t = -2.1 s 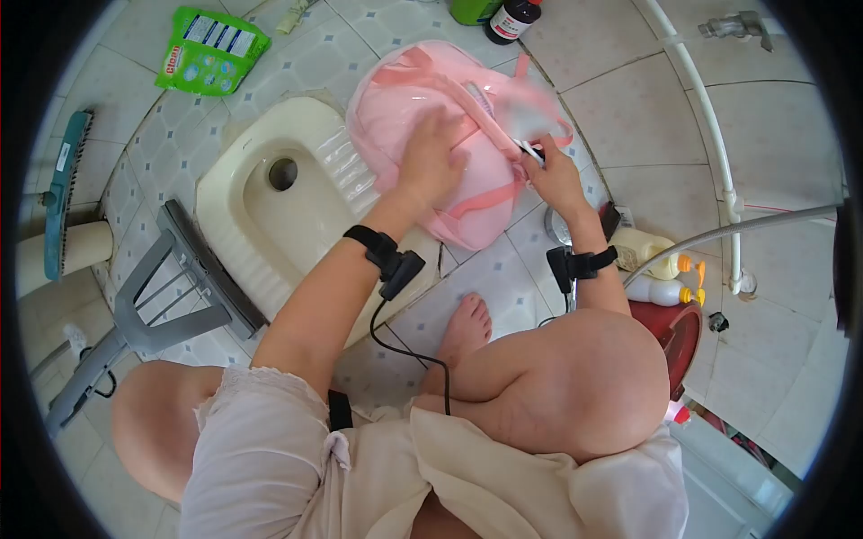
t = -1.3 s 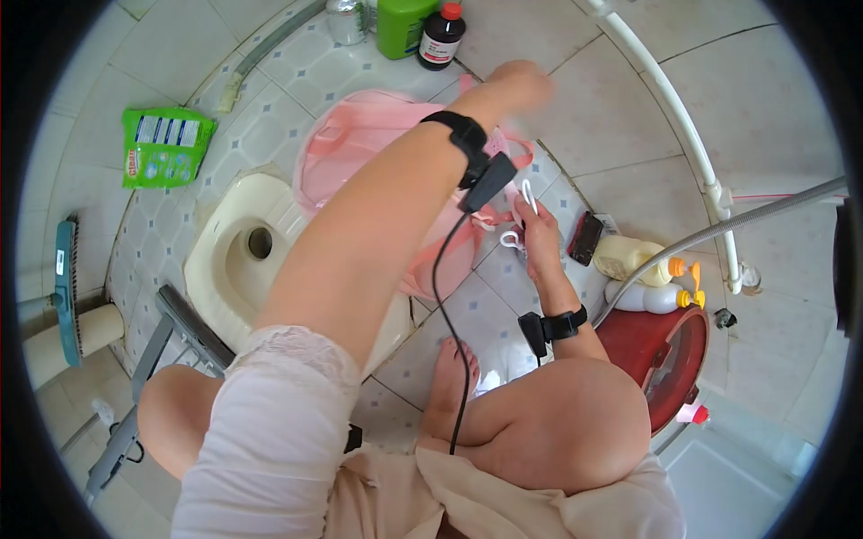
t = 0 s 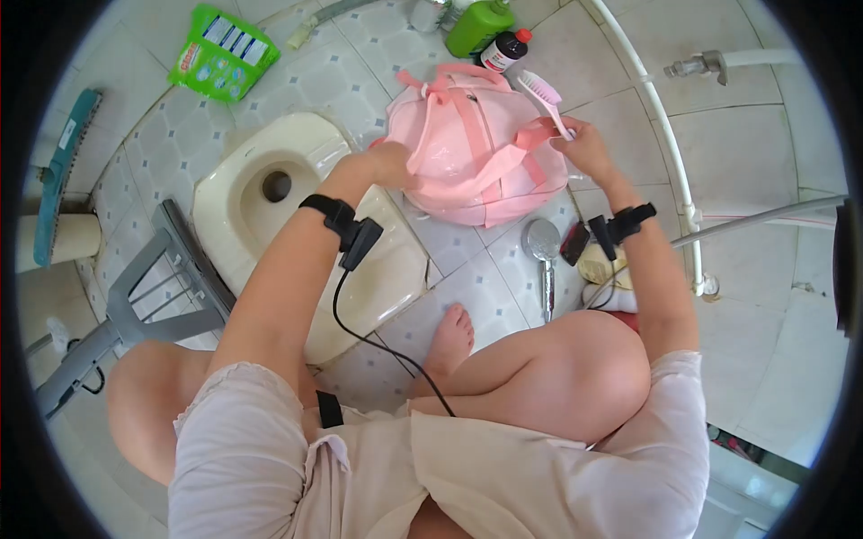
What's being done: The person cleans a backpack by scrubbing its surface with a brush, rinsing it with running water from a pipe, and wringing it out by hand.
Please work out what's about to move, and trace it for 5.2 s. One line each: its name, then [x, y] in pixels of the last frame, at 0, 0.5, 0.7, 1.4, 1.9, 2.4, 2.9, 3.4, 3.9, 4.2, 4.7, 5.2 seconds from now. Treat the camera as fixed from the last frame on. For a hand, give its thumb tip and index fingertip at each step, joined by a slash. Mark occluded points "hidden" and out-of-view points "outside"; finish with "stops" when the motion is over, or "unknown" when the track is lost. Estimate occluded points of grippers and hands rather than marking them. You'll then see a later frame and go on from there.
pink backpack: [475, 148] [469, 151] [487, 138] [484, 133] [489, 136] [484, 139] [486, 146] [492, 151] [493, 150] [502, 160] [494, 148] [490, 158]
white and pink scrub brush: [549, 104] [561, 139] [576, 71] [544, 99] [564, 113] [541, 136] [562, 93] [521, 132] [518, 131] [566, 144] [498, 145] [516, 149]
left hand: [418, 185]/[401, 169] [434, 197]/[429, 153] [454, 205]/[451, 171] [468, 137]/[459, 140] [459, 126]/[460, 128] [462, 126]/[432, 95] [476, 166]/[455, 144] [458, 160]/[449, 148] [466, 170]/[464, 173] [465, 179]/[464, 182] [461, 167]/[459, 169] [461, 170]/[459, 175]
right hand: [554, 136]/[549, 116] [545, 151]/[550, 157] [568, 99]/[573, 101] [538, 124]/[546, 119] [545, 141]/[548, 142] [541, 158]/[550, 152] [556, 118]/[563, 109] [535, 150]/[529, 114] [527, 146]/[512, 124] [561, 160]/[547, 138] [505, 163]/[487, 138] [524, 164]/[505, 145]

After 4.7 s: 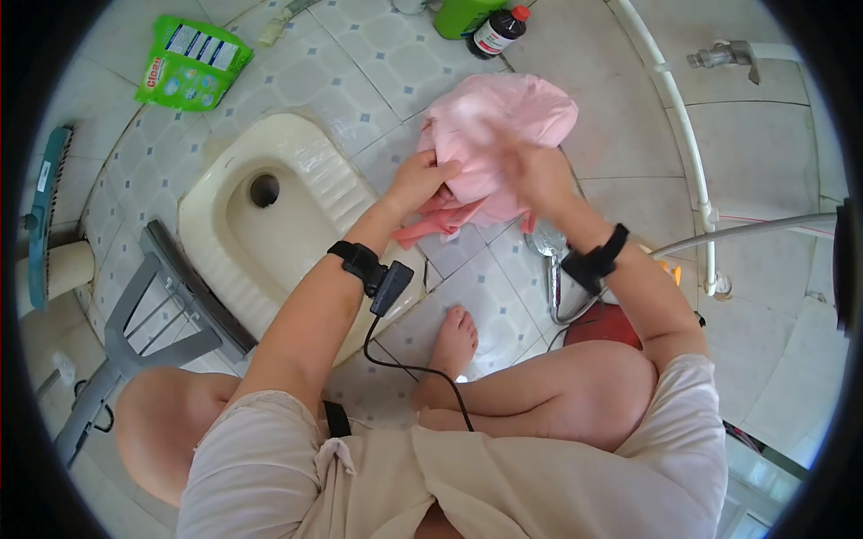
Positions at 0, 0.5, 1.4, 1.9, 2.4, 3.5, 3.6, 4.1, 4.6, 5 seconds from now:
pink backpack: [492, 141] [487, 154] [482, 156] [479, 154] [481, 158] [478, 166] [481, 167] [518, 122] [507, 133] [500, 136]
white and pink scrub brush: [496, 140] [516, 140] [517, 125] [484, 157] [541, 134] [530, 105] [551, 107] [636, 59] [591, 104] [545, 95]
left hand: [455, 164]/[454, 167] [455, 170]/[454, 175] [442, 169]/[441, 170] [440, 175]/[438, 177] [438, 167]/[439, 169] [430, 186]/[431, 184] [432, 180]/[426, 171] [466, 166]/[463, 154] [450, 176]/[421, 143] [445, 186]/[446, 159]
right hand: [505, 160]/[483, 132] [525, 157]/[504, 135] [533, 153]/[516, 122] [504, 174]/[486, 156] [545, 146]/[521, 119] [535, 126]/[530, 101] [540, 129]/[557, 110] [617, 83]/[620, 76] [587, 125]/[589, 115] [542, 118]/[561, 111]

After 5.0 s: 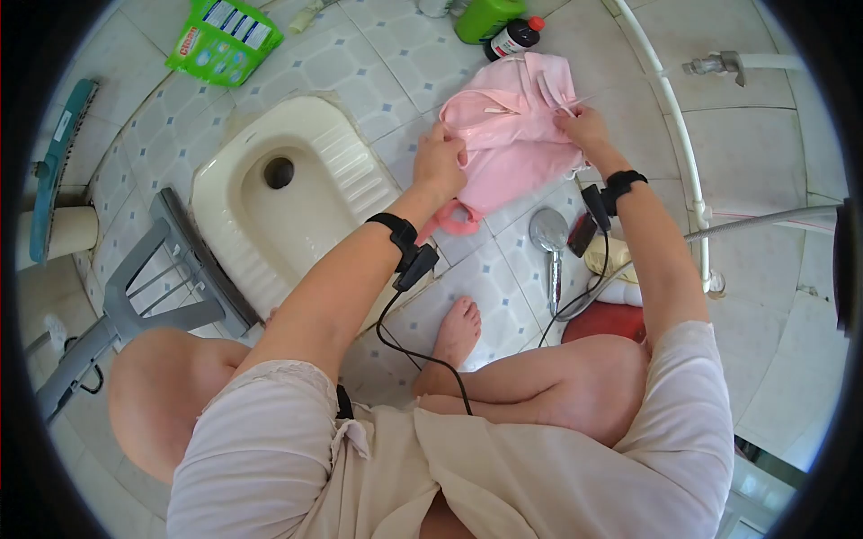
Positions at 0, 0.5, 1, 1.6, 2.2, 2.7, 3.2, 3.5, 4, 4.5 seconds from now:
pink backpack: [512, 132] [529, 139] [492, 152] [532, 141] [537, 137] [553, 125] [545, 114] [546, 124] [473, 135] [467, 149]
white and pink scrub brush: [554, 98] [592, 64] [565, 87] [613, 73] [598, 74] [632, 71] [635, 76] [646, 73] [547, 166] [571, 170]
left hand: [460, 174]/[463, 149] [513, 151]/[500, 114] [478, 100]/[483, 110] [504, 105]/[517, 85] [534, 84]/[522, 80] [551, 47]/[552, 56] [511, 87]/[487, 63] [506, 106]/[516, 119] [444, 86]/[462, 67] [475, 220]/[494, 197]
right hand: [551, 119]/[568, 114] [587, 86]/[580, 87] [559, 105]/[562, 111] [603, 89]/[594, 100] [591, 95]/[576, 102] [623, 85]/[626, 92] [614, 89]/[612, 97] [618, 79]/[615, 88] [548, 187]/[544, 197] [576, 187]/[574, 172]

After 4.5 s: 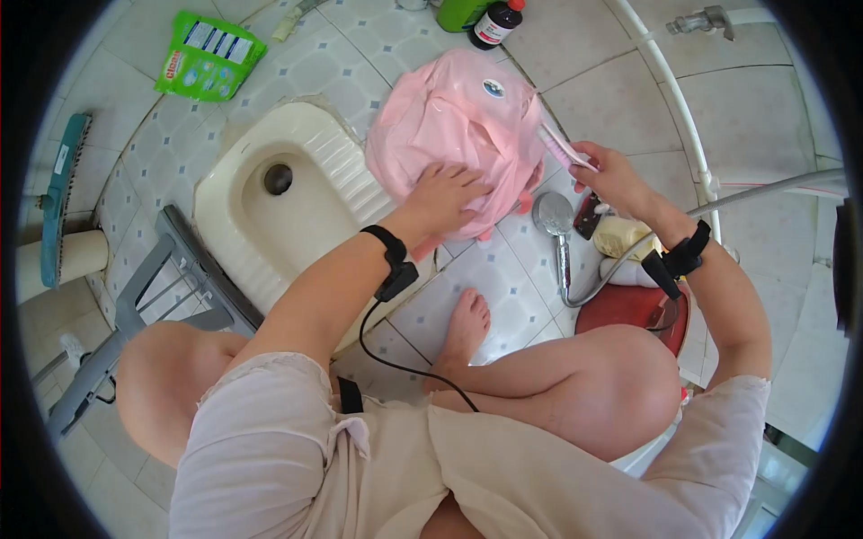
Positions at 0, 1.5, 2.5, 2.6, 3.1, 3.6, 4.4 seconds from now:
pink backpack: [456, 137] [417, 133] [421, 137] stops
white and pink scrub brush: [564, 148] [509, 122] [514, 127] [445, 143] [509, 117] [469, 124] [492, 103]
left hand: [471, 209]/[489, 183] [424, 151]/[421, 154] [428, 145]/[426, 148] [425, 146]/[422, 149] [424, 155]/[423, 159] [425, 158]/[423, 162] [420, 116]/[417, 103]
right hand: [570, 166]/[568, 151] [504, 134]/[503, 107] [509, 137]/[508, 114] [472, 148]/[466, 123] [511, 127]/[509, 105] [477, 118]/[473, 96] [493, 117]/[489, 96]

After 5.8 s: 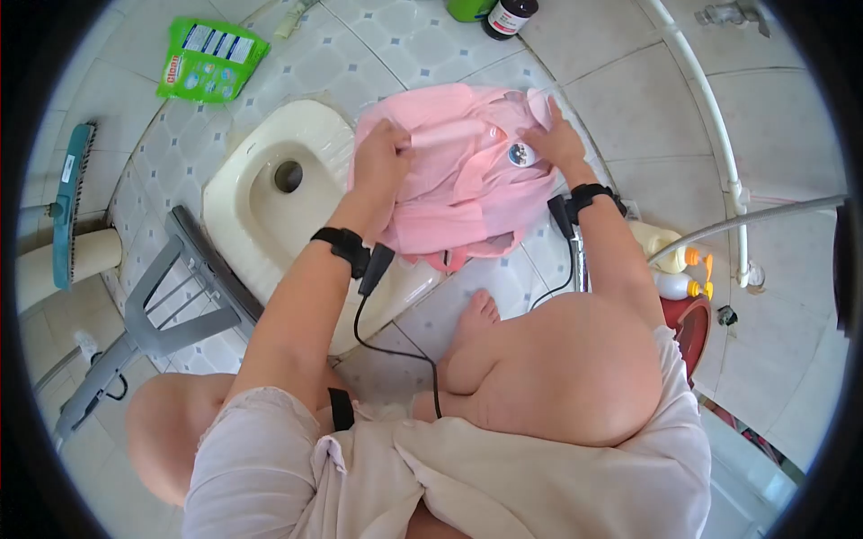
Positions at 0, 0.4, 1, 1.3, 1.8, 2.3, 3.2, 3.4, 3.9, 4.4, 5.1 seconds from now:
pink backpack: [458, 168] [505, 88] [488, 122] [487, 129] [486, 135] [475, 126] [478, 112] [479, 114] [474, 142] stops
white and pink scrub brush: [542, 110] [664, 77] [553, 123] [533, 120] [442, 155] [555, 87] hidden hidden [556, 108] [574, 109] [453, 150]
left hand: [414, 154]/[408, 143] [439, 53]/[426, 38] [438, 161]/[416, 134] [450, 140]/[432, 127] [431, 146]/[419, 157] [439, 133]/[427, 147] [429, 125]/[420, 141] [435, 128]/[428, 145] [483, 206]/[472, 191] [471, 223]/[473, 183] [442, 101]/[457, 111]
right hand: [525, 128]/[552, 104] [641, 81]/[641, 80] [550, 141]/[558, 127] [519, 132]/[537, 107] [515, 159]/[508, 128] [547, 109]/[547, 87] [507, 156]/[501, 119] [523, 154]/[517, 124] [538, 124]/[563, 117] [552, 131]/[556, 128] [467, 179]/[461, 164]

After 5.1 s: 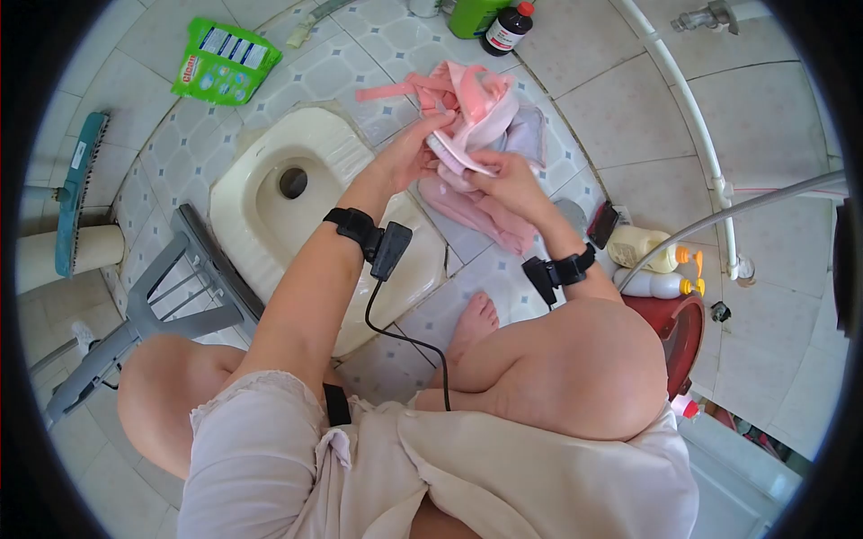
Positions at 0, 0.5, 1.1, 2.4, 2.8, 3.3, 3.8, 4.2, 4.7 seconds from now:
pink backpack: [479, 146] [497, 151] [498, 129] [487, 108] [532, 77] [533, 87] [530, 93] [504, 82] [445, 90]
white and pink scrub brush: [456, 154] [491, 140] [533, 125] [633, 96] [687, 33] [686, 59] [681, 91] [660, 91] [522, 118]
left hand: [447, 109]/[459, 119] [526, 133]/[511, 134] [488, 69]/[485, 81] [455, 78]/[442, 61] [502, 39]/[489, 32] [496, 69]/[485, 59] [508, 95]/[500, 75] [466, 8]/outside [408, 45]/[408, 24]
right hand: [468, 180]/[462, 167] [520, 150]/[516, 148] [515, 135]/[517, 132] [612, 105]/[610, 107] [668, 42]/[665, 52] [660, 60]/[660, 69] [661, 92]/[660, 98] [632, 94]/[627, 102] [528, 131]/[543, 114]

